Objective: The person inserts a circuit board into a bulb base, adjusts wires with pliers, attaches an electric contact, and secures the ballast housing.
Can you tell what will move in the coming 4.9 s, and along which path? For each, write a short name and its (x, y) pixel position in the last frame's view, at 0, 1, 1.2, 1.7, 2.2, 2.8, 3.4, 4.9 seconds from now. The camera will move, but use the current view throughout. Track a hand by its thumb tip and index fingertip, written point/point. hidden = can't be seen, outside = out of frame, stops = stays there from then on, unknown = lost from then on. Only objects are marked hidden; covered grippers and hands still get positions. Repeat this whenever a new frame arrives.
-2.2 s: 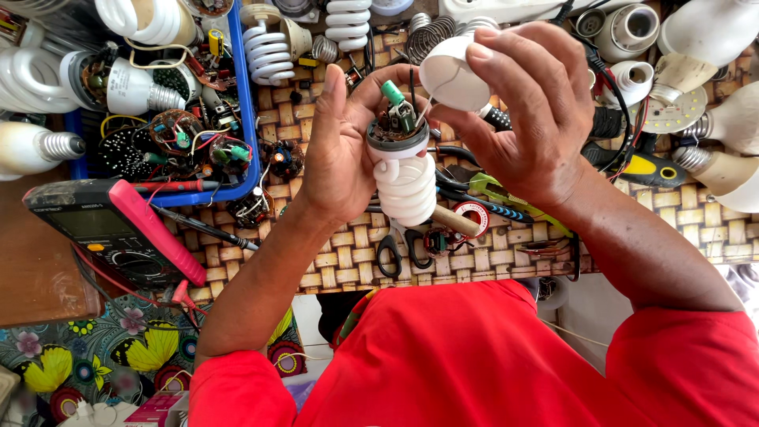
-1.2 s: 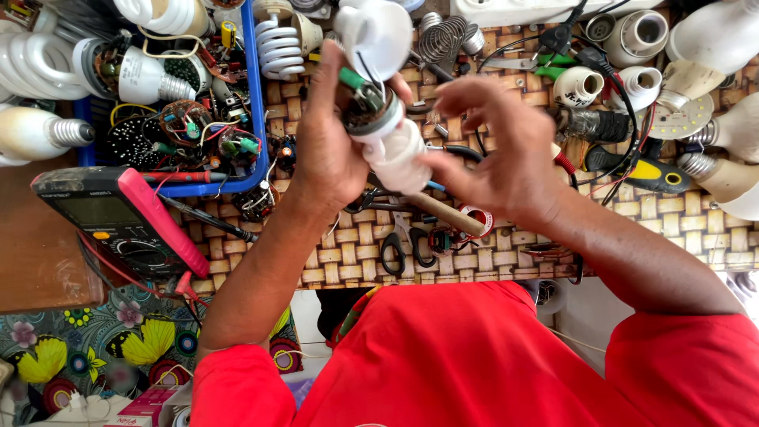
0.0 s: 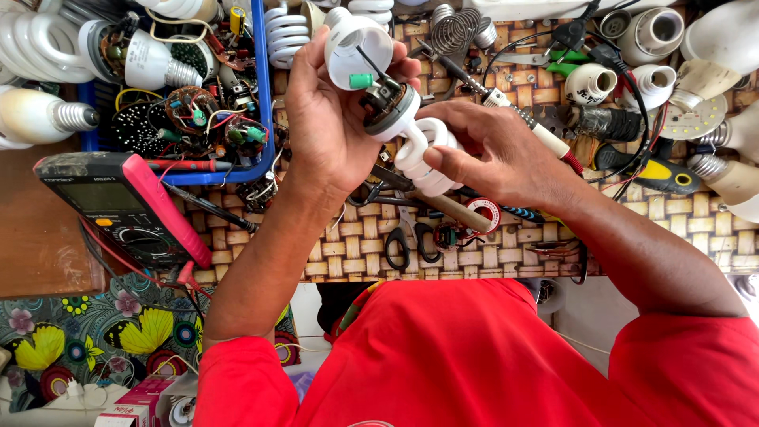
white spiral bulb with circuit board: (415, 140) (426, 142) (425, 135) (430, 126) (430, 124) (424, 124) (426, 119) (423, 117)
white bulb housing with screw base: (357, 50) (365, 73) (359, 76) (351, 78) (357, 78) (360, 79) (364, 73) (373, 62)
left hand: (325, 32)/(386, 39) (344, 38)/(391, 55) (343, 43)/(386, 49) (335, 40)/(369, 45) (345, 41)/(381, 54) (350, 43)/(378, 55) (361, 45)/(383, 62) (358, 48)/(397, 57)
right hand: (427, 152)/(407, 126) (442, 117)/(430, 150) (446, 103)/(423, 137) (449, 109)/(430, 151) (454, 101)/(420, 134) (452, 101)/(421, 136) (450, 99)/(430, 136) (451, 96)/(426, 127)

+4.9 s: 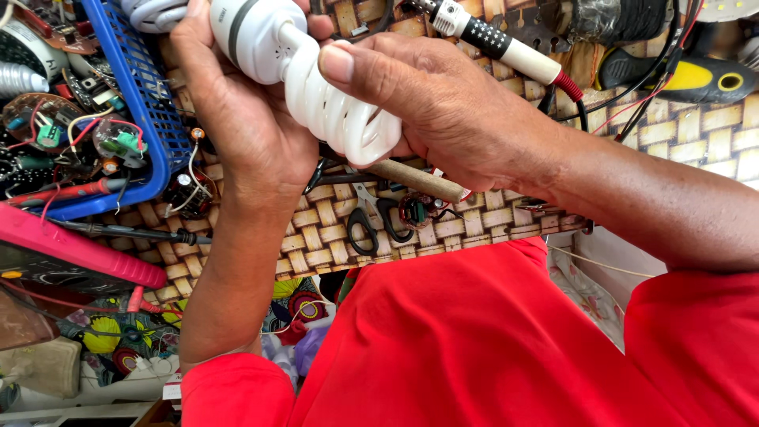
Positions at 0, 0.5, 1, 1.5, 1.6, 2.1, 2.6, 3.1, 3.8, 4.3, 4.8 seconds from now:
white spiral bulb with circuit board: (323, 89) (319, 90) (280, 116) (260, 118) (270, 117) (239, 100) (250, 103) (242, 96) (254, 104) hidden hidden
white bulb housing with screw base: (231, 18) outside (186, 32) (201, 37) (218, 35) (207, 42) (226, 47) (216, 40) (239, 49) (259, 54) (266, 55)
black-handled pliers: hidden hidden hidden (368, 107) (368, 107) (412, 32) outside (412, 4) outside (368, 26) (372, 22)
left hand: (198, 1)/(267, 1) outside (217, 39)/outside (251, 23)/outside (267, 22)/outside (257, 40)/outside (264, 38)/outside (253, 28)/outside (269, 37)/outside (280, 41)/outside (281, 36)/outside
right hand: (333, 59)/(329, 103) (324, 87)/(311, 101) (307, 132)/(263, 50) (415, 42)/(412, 46) (396, 93)/(406, 82) (451, 63)/(453, 31) outside (427, 16)/(402, 32) (379, 21)/outside (368, 51)/(432, 41) (372, 34)/(409, 24)

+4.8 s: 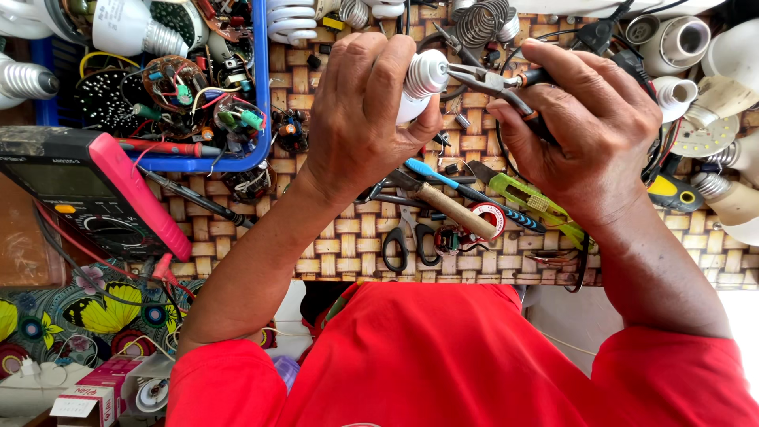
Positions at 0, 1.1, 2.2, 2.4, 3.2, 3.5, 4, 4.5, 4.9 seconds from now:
white spiral bulb with circuit board: hidden (335, 91) (334, 85) (333, 84) (332, 87) (329, 85) (366, 115) (406, 147) (439, 174)
white bulb housing with screw base: (415, 87) (413, 83) (417, 81) (415, 79) (416, 76) (416, 77) (428, 96) (435, 111) (452, 137)
black-handled pliers: (508, 89) (507, 90) (514, 99) (514, 97) (511, 97) (509, 98) (513, 107) (604, 46) (606, 105)
left hand: (428, 77)/(410, 41) (431, 84)/(408, 41) (438, 77)/(416, 44) (432, 76)/(413, 42) (429, 74)/(413, 39) (436, 74)/(415, 40) (440, 86)/(431, 53) (456, 112)/(444, 70) (473, 146)/(468, 105)
right hand: (498, 96)/(519, 97) (500, 96)/(518, 104) (506, 112)/(522, 157) (503, 110)/(515, 149) (508, 112)/(529, 164) (509, 116)/(530, 167) (526, 126)/(520, 172) (534, 97)/(535, 107) (516, 133)/(518, 102)

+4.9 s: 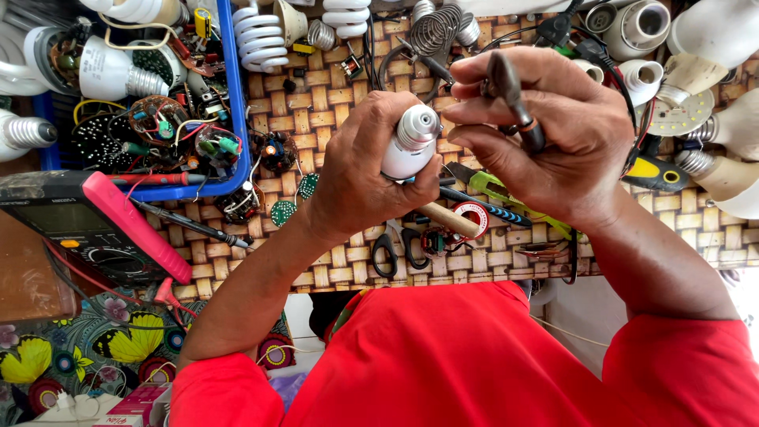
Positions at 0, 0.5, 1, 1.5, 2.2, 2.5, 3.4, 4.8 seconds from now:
white spiral bulb with circuit board: (403, 179) (404, 177) (371, 152) (331, 123) hidden hidden hidden hidden
white bulb housing with screw base: (410, 144) (413, 145) (408, 139) (408, 157) (355, 121) (366, 125) (395, 129) (408, 140)
black-handled pliers: (514, 101) (470, 124) (429, 127) (497, 34) (449, 101) (427, 142) (438, 147) (438, 147)
left hand: (432, 149)/(420, 112) (436, 149)/(421, 111) (431, 149)/(404, 103) (424, 166)/(407, 123) (386, 115)/(346, 75) (396, 115)/(360, 78) (408, 119)/(393, 91) (421, 133)/(407, 105)
right hand: (459, 133)/(457, 104) (458, 144)/(464, 119) (454, 144)/(434, 123) (493, 103)/(480, 104) (449, 140)/(476, 139) (403, 184)/(437, 176) (518, 58)/(511, 70) (514, 94)/(505, 99)

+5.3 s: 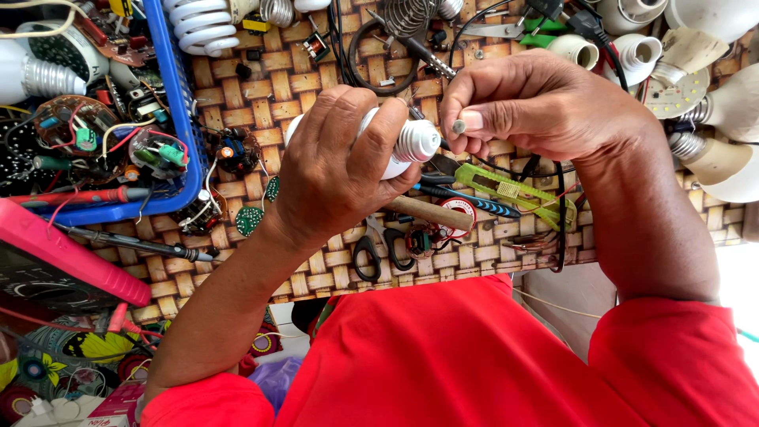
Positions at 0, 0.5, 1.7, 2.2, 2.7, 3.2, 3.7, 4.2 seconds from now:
small metal contact pin: hidden hidden hidden hidden (454, 109) (435, 121) (435, 133) (425, 138)
left hand: (413, 135)/(398, 104) (414, 125)/(397, 98) (408, 122)/(399, 94) (404, 122)/(399, 94) (412, 131)/(394, 99) (417, 141)/(402, 107) (424, 142)/(403, 108) (425, 150)/(405, 111)
right hand: (465, 121)/(451, 134) (471, 121)/(483, 104) (512, 43)/(508, 39) (495, 49)/(482, 51) (466, 104)/(458, 106) (441, 123)/(440, 112) (440, 132)/(445, 124) (454, 147)/(430, 130)

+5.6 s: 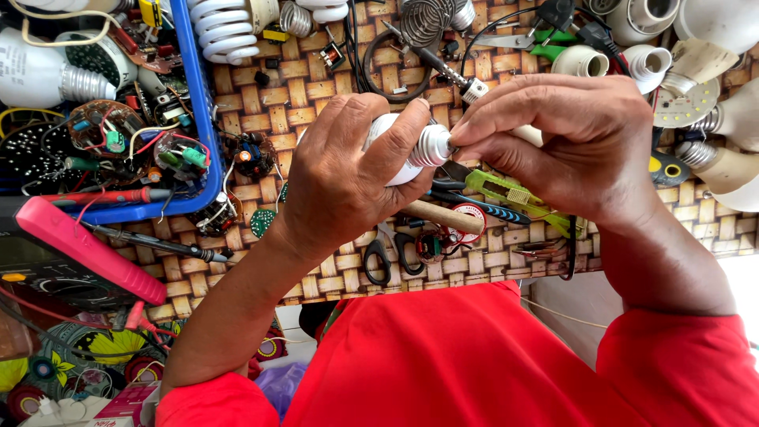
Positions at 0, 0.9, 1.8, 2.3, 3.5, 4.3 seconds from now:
white spiral bulb with circuit board: (308, 142) (310, 138) (295, 144) (284, 136) (400, 196) (449, 153)
white bulb housing with screw base: (403, 148) (408, 151) (400, 154) (397, 134) (407, 87) (461, 23)
small metal contact pin: (452, 146) (458, 164) (450, 163) (447, 141) hidden hidden
left hand: (435, 145)/(422, 107) (410, 132)/(427, 124) (400, 129)/(418, 125) (397, 108)/(410, 105) (379, 51)/(416, 57) (421, 79)/outside
right hand: (458, 147)/(463, 139) (454, 161)/(461, 156) (447, 160)/(462, 155) (440, 142)/(457, 137) (417, 156)/(443, 65) (454, 155)/outside

